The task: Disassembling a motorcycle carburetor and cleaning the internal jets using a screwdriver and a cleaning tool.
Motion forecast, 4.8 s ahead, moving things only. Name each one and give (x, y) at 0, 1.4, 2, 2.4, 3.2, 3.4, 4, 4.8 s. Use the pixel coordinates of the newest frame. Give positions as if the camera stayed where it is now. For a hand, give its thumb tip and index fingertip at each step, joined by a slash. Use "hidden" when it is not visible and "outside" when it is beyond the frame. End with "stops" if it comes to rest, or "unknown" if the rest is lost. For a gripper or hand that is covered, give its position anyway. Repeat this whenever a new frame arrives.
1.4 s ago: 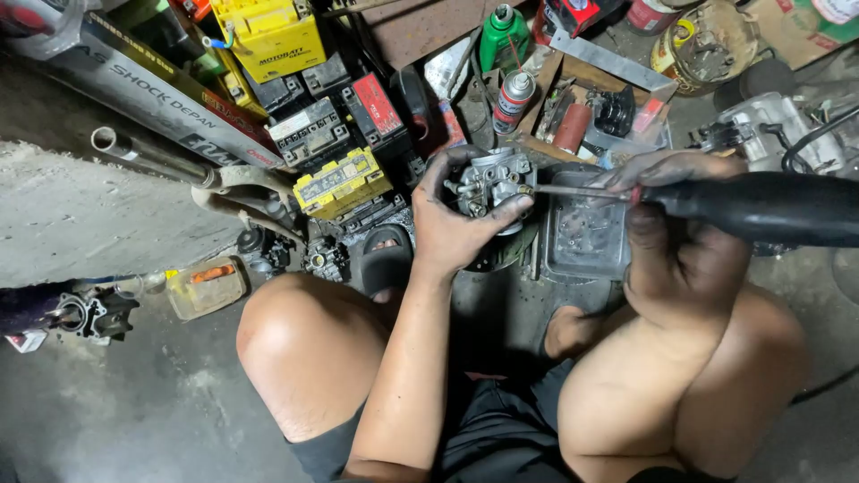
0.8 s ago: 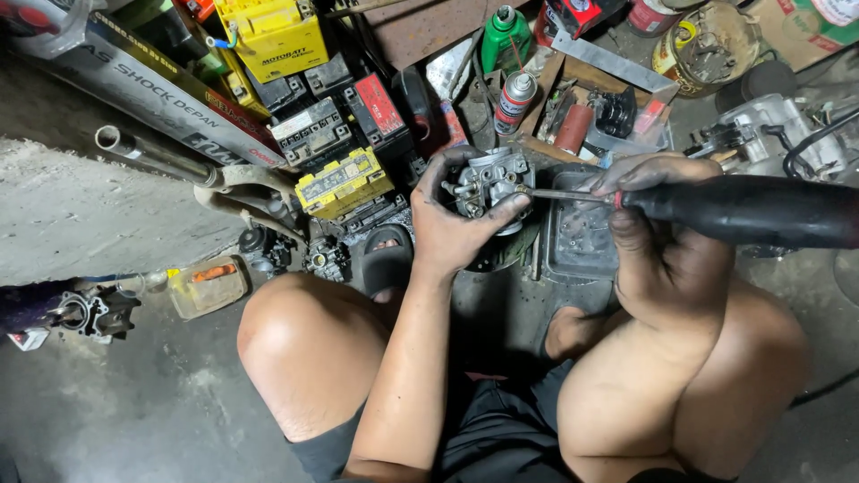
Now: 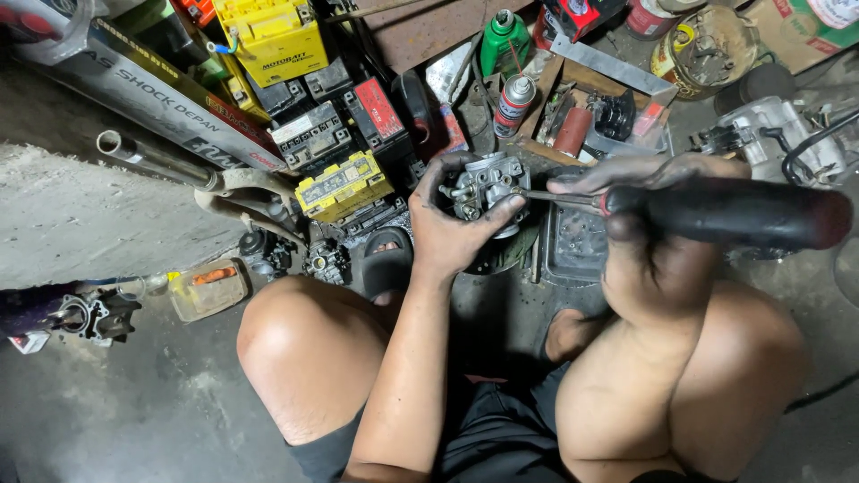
black and red screwdriver: (691, 209) (700, 212) (680, 204) (695, 193) (694, 194) (694, 186) (695, 195) (690, 192)
right hand: (623, 216)/(665, 187) (629, 204)/(677, 196) (614, 212)/(698, 175) (643, 191)/(740, 156) (646, 188)/(780, 156) (670, 177)/(811, 145) (666, 190)/(770, 172) (635, 180)/(660, 159)

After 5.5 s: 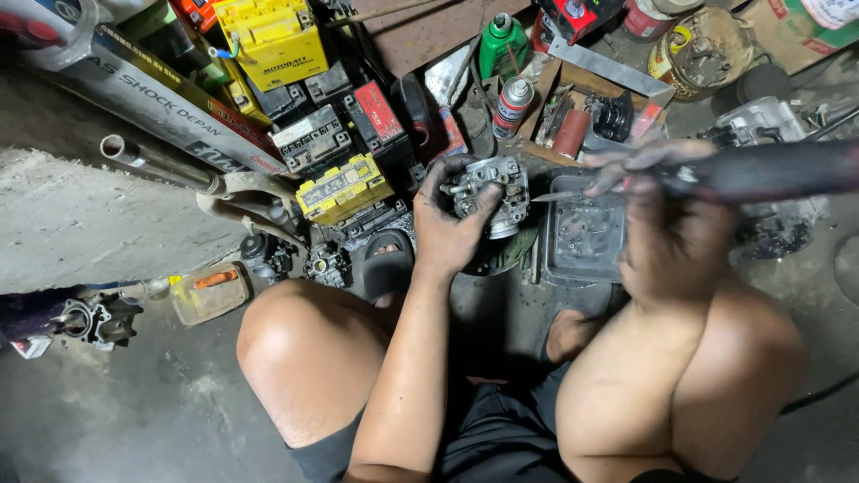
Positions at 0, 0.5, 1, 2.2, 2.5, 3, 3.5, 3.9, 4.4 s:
black and red screwdriver: (711, 177) (563, 166) (563, 166) (551, 167) (549, 167) (552, 168) (550, 165) stops
left hand: (494, 185)/(473, 165) (515, 199)/(472, 158) (514, 205)/(470, 157) stops
right hand: (644, 178)/(645, 168) (525, 188)/(529, 174) (532, 188)/(544, 187) (525, 187)/(538, 199) (525, 184)/(547, 203) (530, 185)/(547, 202) (520, 190)/(544, 191) (521, 188)/(540, 183) (524, 182)/(544, 194)

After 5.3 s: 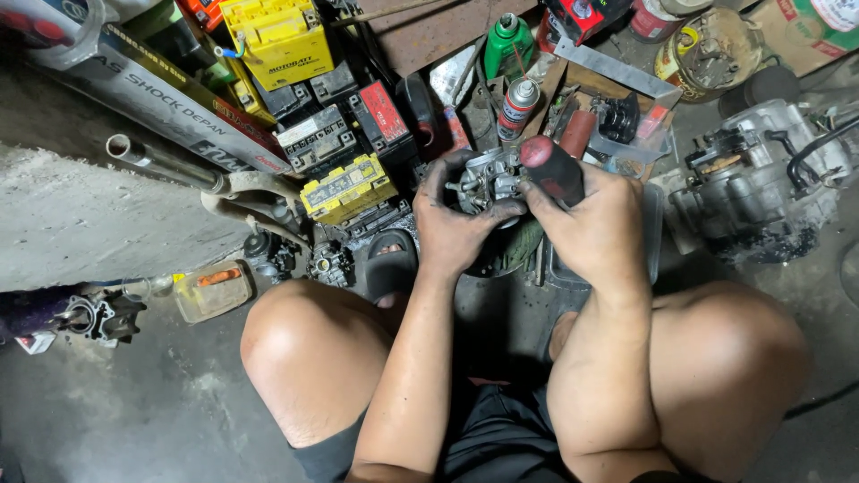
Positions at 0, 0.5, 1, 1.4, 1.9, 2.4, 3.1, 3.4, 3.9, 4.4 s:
silver metal carburetor body: (491, 181) (493, 181) (464, 172) (416, 161) (398, 166) (436, 180) (494, 201) (508, 201) (520, 191) (537, 178)
black and red screwdriver: (553, 172) (563, 166) (615, 153) (549, 143) (479, 161) (526, 140) (568, 161) (569, 162) (591, 148) (629, 135)
small brass carburetor jet: (523, 184) (528, 179) (539, 163) hidden hidden hidden hidden hidden hidden hidden
left hand: (528, 205)/(478, 157) (528, 206)/(478, 155) (481, 179)/(438, 149) (409, 163)/(383, 155) (382, 166)/(364, 167) (398, 190)/(409, 148) (425, 177)/(489, 159) (433, 177)/(498, 158) (463, 157)/(456, 160) (470, 180)/(445, 162)
right hand: (537, 189)/(558, 210) (536, 186)/(560, 213) (562, 160)/(561, 152) (519, 163)/(527, 175) (467, 175)/(475, 183) (500, 159)/(495, 173) (526, 184)/(533, 182) (541, 193)/(551, 196) (561, 170)/(564, 190) (590, 155)/(587, 172)

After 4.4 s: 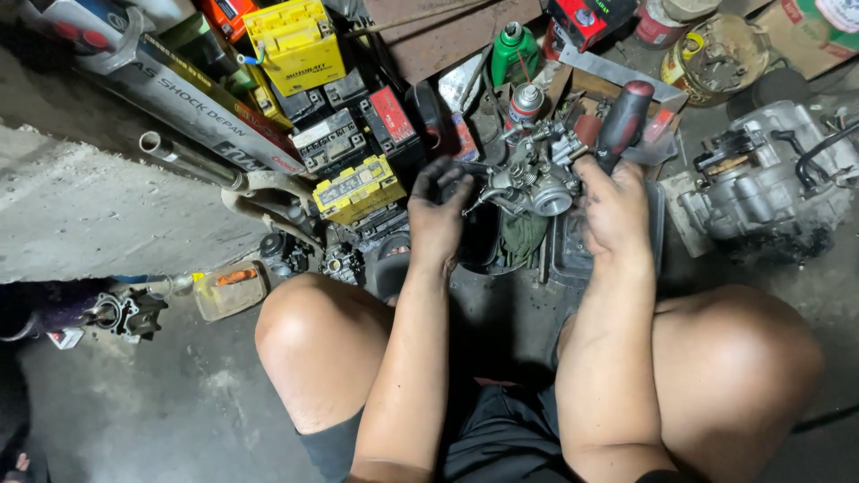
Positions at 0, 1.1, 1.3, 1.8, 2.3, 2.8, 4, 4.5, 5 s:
silver metal carburetor body: (534, 172) (507, 191) (498, 180) (450, 161) (474, 173) (455, 170) (415, 154) stops
black and red screwdriver: (621, 129) (563, 144) (573, 129) (555, 160) (591, 190) (579, 201) (604, 217) stops
left hand: (471, 175)/(448, 160) (496, 198)/(476, 173) (501, 183)/(485, 157) (434, 162)/(420, 156) (467, 157)/(451, 148) (447, 158)/(426, 155) (399, 143)/(400, 147) (398, 140)/(398, 144) (386, 151)/(390, 157)
right hand: (585, 149)/(583, 165) (540, 167)/(542, 184) (541, 153)/(535, 162) (535, 169)/(540, 158) (573, 204)/(596, 198) (564, 207)/(585, 207) (455, 234)/(454, 215) (459, 232)/(460, 231) (496, 211)/(502, 216)

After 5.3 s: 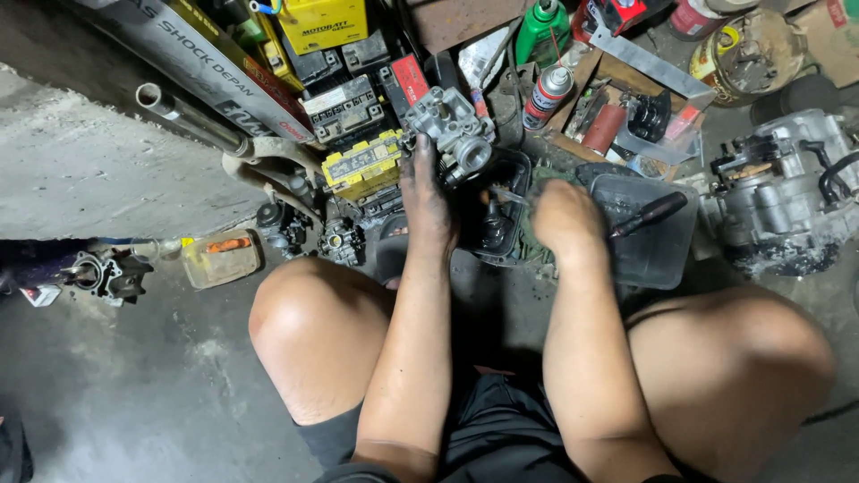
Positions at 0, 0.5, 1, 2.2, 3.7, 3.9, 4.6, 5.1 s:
silver metal carburetor body: (450, 131) (448, 130) (486, 134) (526, 157) (533, 176) (528, 173) (536, 168) (547, 163)
green-handled cleaning brush: (518, 200) (575, 174) (587, 181) (614, 170) (619, 180) (645, 171) (621, 165) (643, 175)
left hand: (422, 139)/(416, 146) (430, 134)/(412, 129) (488, 147)/(446, 120) (508, 165)/(495, 127) (555, 208)/(520, 143) (546, 200)/(516, 141) (526, 190)/(512, 135) (555, 189)/(523, 138)
right hand: (539, 202)/(544, 204) (590, 180)/(596, 184) (612, 183)/(609, 179) (627, 168)/(632, 169) (621, 176)/(643, 172) (653, 171)/(678, 173) (633, 164)/(636, 174) (657, 176)/(676, 184)

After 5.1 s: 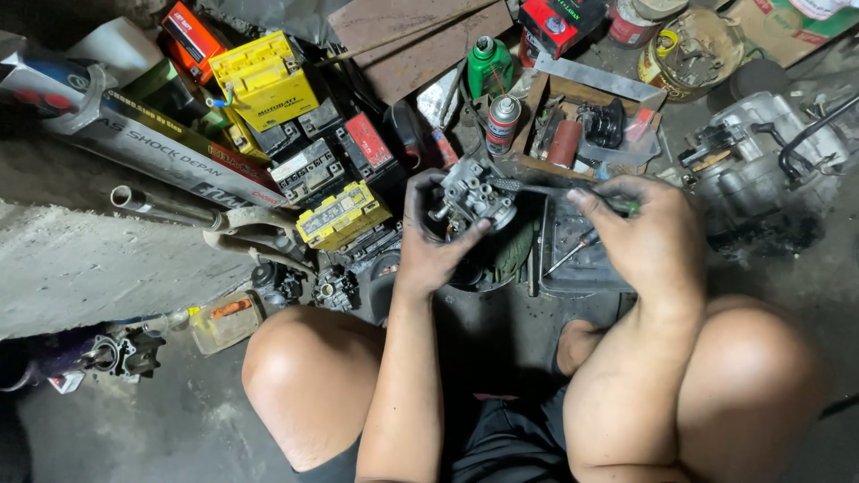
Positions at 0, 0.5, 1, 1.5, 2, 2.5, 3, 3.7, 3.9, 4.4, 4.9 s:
silver metal carburetor body: (472, 197) (472, 194) (462, 196) (462, 204) (470, 211) (475, 222) (460, 224) (471, 233) (471, 229) stops
green-handled cleaning brush: (564, 193) (558, 191) (556, 196) (564, 174) (568, 197) (563, 148) (571, 122) (535, 145) (552, 138) stops
left hand: (484, 220)/(446, 180) (487, 215)/(438, 176) (485, 216)/(439, 185) (459, 221)/(443, 169) (455, 203)/(440, 175) (463, 208)/(455, 182) (445, 202)/(429, 189) (466, 204)/(435, 196) (464, 202)/(434, 195) (470, 198)/(446, 191) (470, 195)/(441, 189)
right hand: (574, 193)/(597, 197) (569, 191)/(588, 193) (570, 195)/(585, 198) (590, 173)/(595, 182) (584, 192)/(594, 185) (538, 138)/(594, 61) (548, 131)/(554, 115) (528, 141)/(529, 132) (531, 144)/(538, 136) (527, 135)/(539, 127) (537, 133)/(549, 124)

